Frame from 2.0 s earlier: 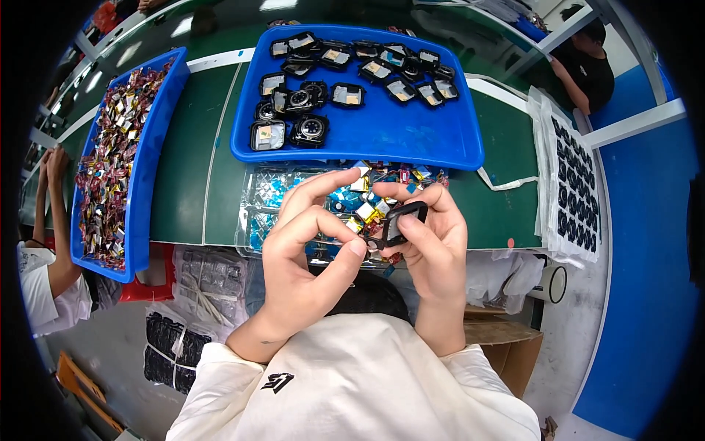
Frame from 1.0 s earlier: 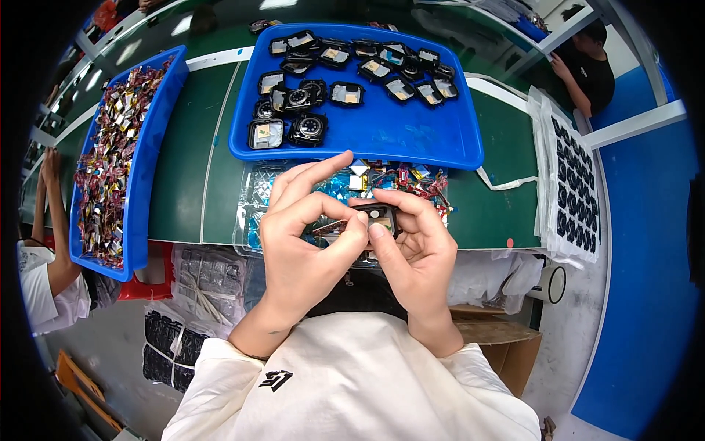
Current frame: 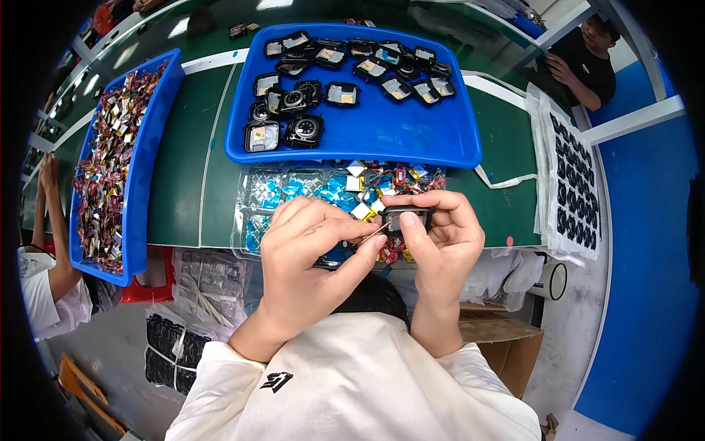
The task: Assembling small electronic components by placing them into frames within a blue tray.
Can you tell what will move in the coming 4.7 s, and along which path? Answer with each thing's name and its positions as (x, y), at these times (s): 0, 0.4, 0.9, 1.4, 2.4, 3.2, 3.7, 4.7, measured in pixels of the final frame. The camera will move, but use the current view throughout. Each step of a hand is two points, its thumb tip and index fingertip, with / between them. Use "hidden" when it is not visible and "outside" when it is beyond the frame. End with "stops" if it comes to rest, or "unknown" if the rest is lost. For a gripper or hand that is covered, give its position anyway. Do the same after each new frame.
black watch case frame: (405, 217) (403, 222) (393, 215) (436, 129) (470, 47) (470, 47) hidden hidden
red circuit board with battery: (372, 234) (388, 230) (382, 230) (437, 148) (467, 50) (467, 50) hidden hidden
red circuit board with battery: hidden hidden hidden hidden hidden (362, 188) (370, 202) (341, 196)
left hand: (368, 239)/(366, 227) (379, 238)/(371, 231) (377, 230)/(365, 217) (355, 223)/(357, 211) (357, 221)/(351, 201) (362, 202)/(352, 179) (321, 186)/(315, 147) (336, 210)/(343, 191)
right hand: (402, 215)/(413, 193) (397, 228)/(420, 221) (385, 225)/(407, 215) (452, 134)/(450, 125) (459, 146)/(451, 121) (375, 184)/(379, 178) (376, 194)/(377, 182) (356, 228)/(369, 213)

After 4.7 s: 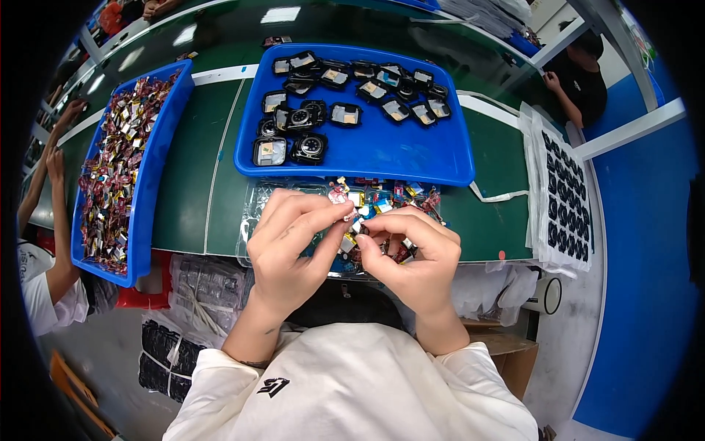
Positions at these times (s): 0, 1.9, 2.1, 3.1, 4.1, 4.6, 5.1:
black watch case frame: (270, 152) (270, 152) (274, 152) (367, 220) (358, 228) (367, 237) (367, 225)
red circuit board with battery: (346, 209) (314, 239) (311, 238) (323, 229) (318, 237) (322, 243) (334, 247)
left hand: (340, 222)/(348, 205) (330, 238)/(330, 237) (323, 236)/(322, 237) (352, 221)/(350, 217) (344, 222)/(341, 222) (352, 228)/(346, 228) (357, 234)/(354, 232)
right hand: (358, 240)/(370, 227) (286, 147)/(279, 134) (277, 151)/(268, 139) (378, 233)/(377, 189) (366, 242)/(366, 200) (425, 228)/(404, 229) (376, 234)/(379, 214)

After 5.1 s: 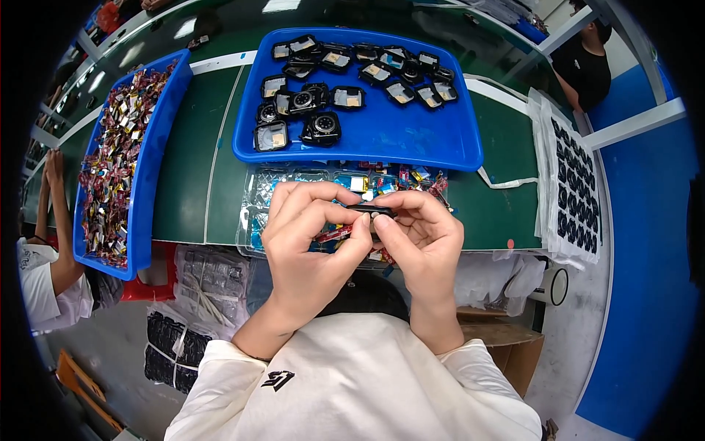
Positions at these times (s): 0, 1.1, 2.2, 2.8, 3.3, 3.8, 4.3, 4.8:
black watch case frame: (369, 211) (400, 216) (418, 74) (465, 55) (465, 55) hidden hidden hidden
red circuit board with battery: (335, 234) (377, 227) (410, 90) (466, 61) (466, 61) hidden hidden hidden
red circuit board with battery: hidden hidden hidden hidden hidden (376, 242) (357, 222) (358, 222)
left hand: (359, 220)/(356, 218) (368, 240)/(366, 232) (336, 205)/(331, 186) (310, 201)/(307, 185) (323, 207)/(317, 193) (350, 245)/(352, 228) (340, 229)/(336, 212) (340, 229)/(324, 196)
right hand: (379, 220)/(382, 199) (394, 222)/(406, 207) (424, 72)/(428, 67) (483, 53)/(485, 54) (412, 187)/(413, 179) (394, 258)/(403, 226) (379, 250)/(384, 218) (363, 231)/(363, 216)

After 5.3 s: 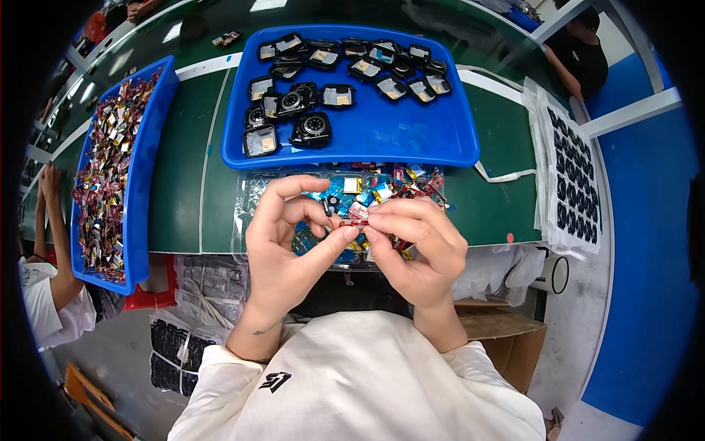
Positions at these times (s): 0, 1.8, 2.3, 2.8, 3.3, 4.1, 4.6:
black watch case frame: (312, 129) (312, 129) (312, 129) (342, 131) (364, 222) (362, 242) (365, 227)
red circuit board with battery: (354, 223) (345, 261) (312, 237) (296, 230) (324, 234) (329, 244) (343, 239)
left hand: (351, 232)/(320, 185) (366, 264)/(362, 262) (333, 236)/(334, 234) (305, 232)/(311, 231) (349, 224)/(348, 220) (350, 233)/(348, 229) (358, 237)/(357, 223)
right hand: (369, 230)/(378, 217) (390, 232)/(396, 222) (353, 159)/(337, 139) (346, 124)/(338, 120) (365, 232)/(358, 191) (361, 249)/(356, 208) (377, 230)/(368, 209)

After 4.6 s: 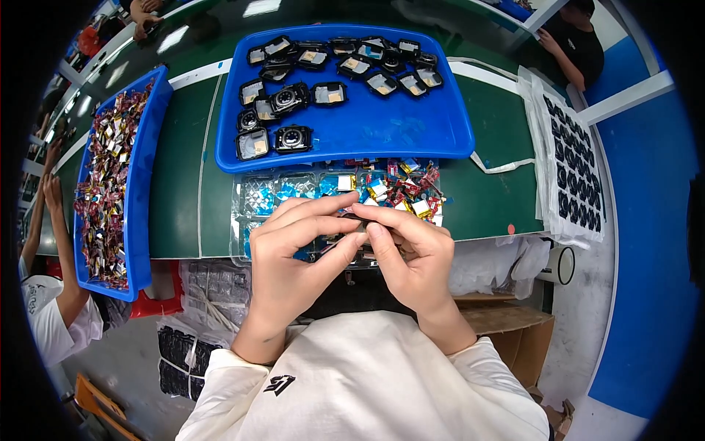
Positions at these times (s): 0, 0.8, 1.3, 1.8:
black watch case frame: (358, 224) (371, 223) (377, 227) (361, 224)
red circuit board with battery: (336, 237) (361, 232) (362, 240) (364, 240)
right hand: (371, 226)/(360, 206) (372, 231)/(370, 213) (372, 233)/(373, 213) (381, 235)/(371, 224)

